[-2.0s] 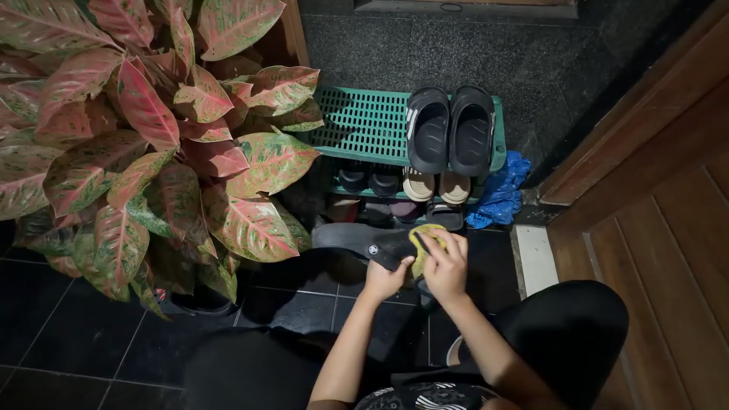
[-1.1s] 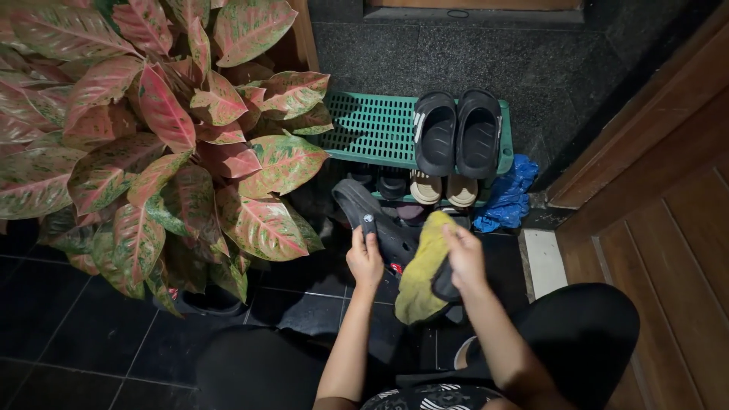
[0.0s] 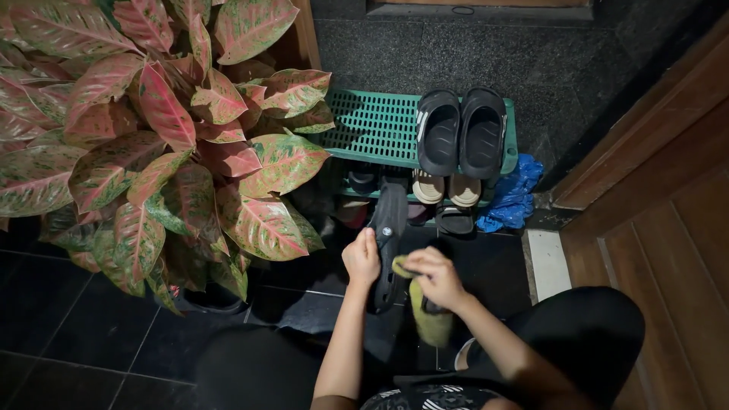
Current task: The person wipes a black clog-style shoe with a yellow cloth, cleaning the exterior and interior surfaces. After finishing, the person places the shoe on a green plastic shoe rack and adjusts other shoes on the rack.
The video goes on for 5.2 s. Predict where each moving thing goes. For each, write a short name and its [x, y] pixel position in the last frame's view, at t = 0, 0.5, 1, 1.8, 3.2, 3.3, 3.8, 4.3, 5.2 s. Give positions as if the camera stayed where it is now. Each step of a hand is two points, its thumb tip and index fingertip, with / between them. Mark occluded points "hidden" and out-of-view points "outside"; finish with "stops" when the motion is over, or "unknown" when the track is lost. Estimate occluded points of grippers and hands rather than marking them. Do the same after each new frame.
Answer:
black clog with red charms: [388, 241] [394, 235] [404, 260] [408, 261] [408, 231] [405, 230] [400, 246] [396, 223] [374, 233]
yellow and grey cloth: [426, 302] [407, 302] [414, 241] [423, 260] [438, 257] [426, 274] [436, 248] [438, 285] [449, 281]
left hand: [370, 231]/[373, 233] [379, 234]/[381, 247] [387, 240]/[390, 250] [394, 245]/[393, 259] [412, 263]/[413, 250] [412, 267]/[410, 257] [416, 273]/[418, 270] [403, 260]/[408, 255] [351, 250]/[378, 233]
right hand: [421, 274]/[406, 264] [422, 299]/[403, 298] [411, 256]/[409, 242] [426, 261]/[416, 248] [441, 239]/[443, 230] [428, 259]/[426, 244] [421, 222]/[420, 212] [431, 250]/[440, 231] [469, 244]/[465, 238]

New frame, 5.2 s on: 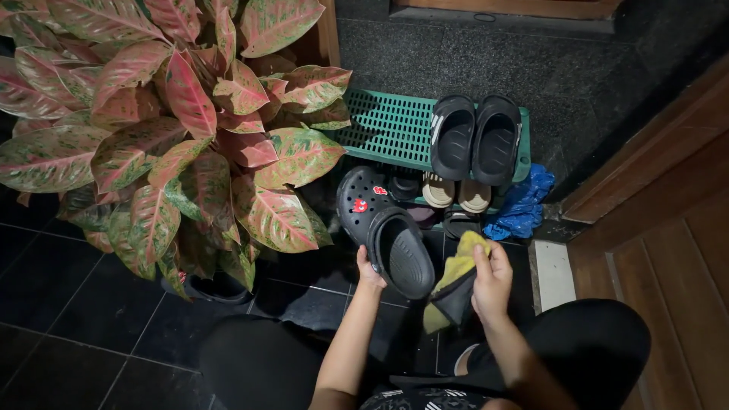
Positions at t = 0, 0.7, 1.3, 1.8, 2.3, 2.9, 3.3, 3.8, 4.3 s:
black clog with red charms: [384, 231] [388, 234] [400, 243] [397, 235] [398, 238] [399, 232] [398, 230] [382, 236] [397, 245]
yellow and grey cloth: [456, 282] [420, 307] [435, 316] [433, 253] [437, 312] [450, 324] [441, 316] [410, 292] [430, 271]
left hand: [360, 246]/[388, 232] [380, 254]/[399, 248] [380, 259]/[404, 246] [387, 259]/[405, 249] [387, 257]/[405, 251] [394, 261]/[411, 263] [392, 258]/[408, 259] [368, 263]/[389, 240] [375, 271]/[399, 236]
right hand: [478, 247]/[474, 240] [404, 285]/[399, 268] [456, 308]/[427, 298] [429, 275]/[424, 256] [445, 301]/[424, 294] [422, 270]/[411, 256] [411, 260]/[405, 249] [422, 295]/[403, 286] [438, 243]/[415, 231]

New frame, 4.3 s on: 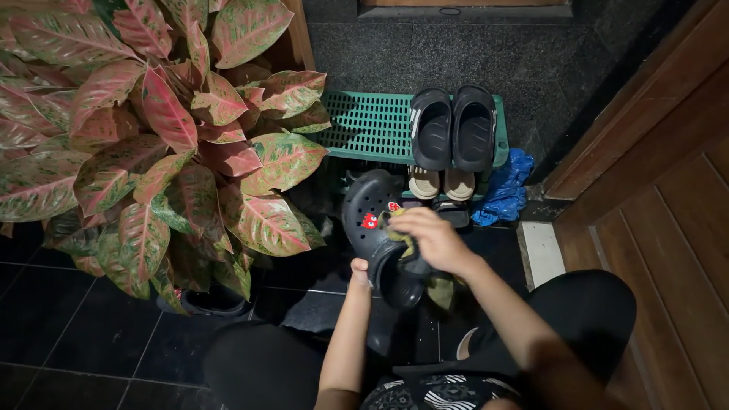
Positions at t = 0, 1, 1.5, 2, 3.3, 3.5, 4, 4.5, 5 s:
black clog with red charms: [384, 237] [369, 230] [362, 227] [368, 225] [398, 176] [398, 178] [368, 172] [361, 129] [341, 120]
yellow and grey cloth: [417, 256] [395, 219] [436, 228] [422, 231] [429, 250] [420, 263] [401, 271] [365, 195] [358, 185]
left hand: [365, 264]/[385, 228] [350, 254]/[374, 233] [350, 254]/[367, 232] [356, 250]/[372, 235] [404, 193]/[411, 187] [385, 195]/[404, 184] [340, 174]/[365, 167] [346, 161]/[334, 156] [348, 144]/[326, 144]
right hand: [423, 228]/[399, 219] [412, 214]/[392, 204] [440, 225]/[421, 207] [440, 229]/[431, 217] [448, 217]/[443, 205] [431, 234]/[438, 211] [402, 221]/[394, 223] [367, 160]/[364, 165] [344, 138]/[341, 146]

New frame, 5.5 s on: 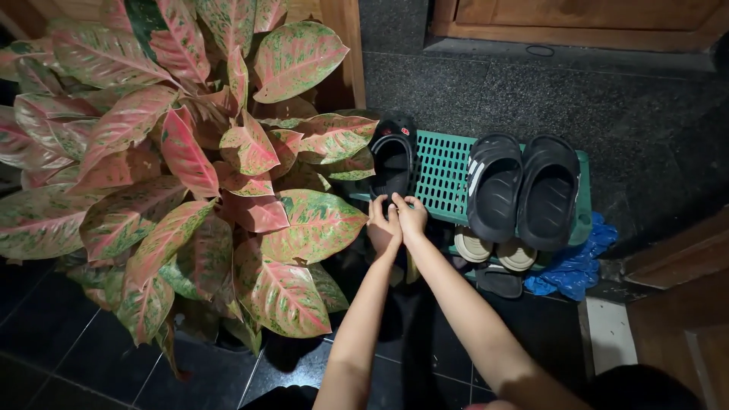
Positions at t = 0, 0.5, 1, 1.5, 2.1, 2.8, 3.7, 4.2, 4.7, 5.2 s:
black clog with red charms: [224, 353] [224, 353] [224, 353] [243, 342] [265, 331] [392, 317] [431, 271] [449, 290] [460, 309] [437, 312]
yellow and grey cloth: [408, 264] [355, 307] [307, 346] [273, 366] [303, 347] [426, 362] [487, 361] [516, 313] [508, 300] [466, 328]
left hand: [392, 206]/[384, 196] [364, 236]/[352, 225] [290, 337]/[296, 332] [220, 336]/[195, 340] [269, 340]/[266, 343] [378, 318]/[374, 308] [412, 286]/[406, 268] [418, 300]/[414, 271] [426, 321]/[423, 292] [406, 322]/[403, 293]
right hand: [395, 195]/[401, 199] [369, 222]/[368, 223] [271, 321]/[275, 299] [241, 327]/[236, 307] [285, 330]/[286, 314] [407, 330]/[421, 316] [477, 309]/[474, 292] [555, 297]/[549, 278] [487, 308]/[495, 284] [459, 356]/[458, 343]

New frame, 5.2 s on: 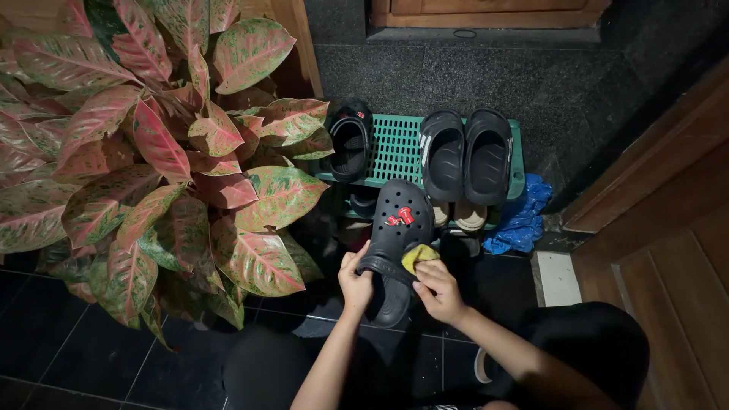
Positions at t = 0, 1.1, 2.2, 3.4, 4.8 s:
yellow and grey cloth: [420, 260] [422, 262] [469, 271] [416, 298] [436, 263]
left hand: [372, 266]/[367, 241] [369, 256]/[368, 243] [366, 250]/[367, 246] [366, 261]/[364, 240] [380, 259]/[375, 241]
right hand: [416, 283]/[415, 273] [414, 284]/[412, 271] [487, 235]/[470, 223] [429, 281]/[417, 271] [428, 254]/[461, 242]

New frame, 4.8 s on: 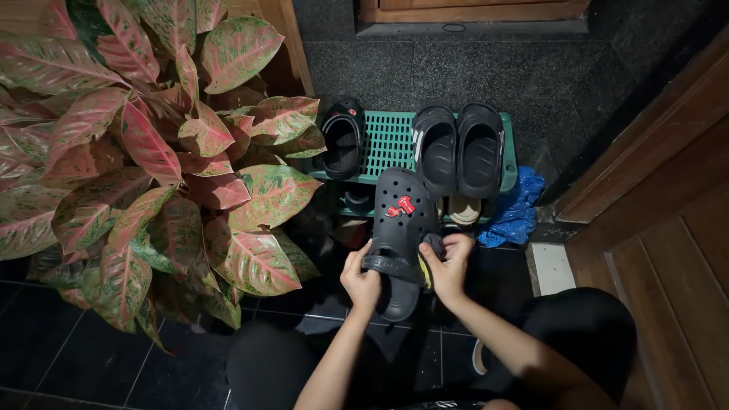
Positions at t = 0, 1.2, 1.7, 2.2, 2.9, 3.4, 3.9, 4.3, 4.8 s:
black clog with red charms: [402, 241] [406, 246] [400, 247] [389, 249] [351, 246] [354, 246] [364, 253] [376, 261] [376, 259]
yellow and grey cloth: [431, 260] [445, 239] [434, 253] [411, 276] [407, 292] [404, 269] [402, 257] [416, 303] [400, 256]
left hand: [375, 257]/[369, 240] [377, 257]/[377, 239] [367, 264]/[378, 249] [384, 251]/[396, 249] [356, 247]/[355, 244] [367, 248]/[366, 251] [390, 264]/[386, 270] [402, 293]/[394, 292] [397, 291]/[396, 290]
right hand: [423, 251]/[455, 238] [441, 233]/[450, 213] [436, 250]/[443, 233] [412, 262]/[405, 249] [423, 252]/[424, 240] [415, 268]/[406, 256] [412, 262]/[400, 254] [410, 261]/[395, 250] [406, 272]/[393, 259]

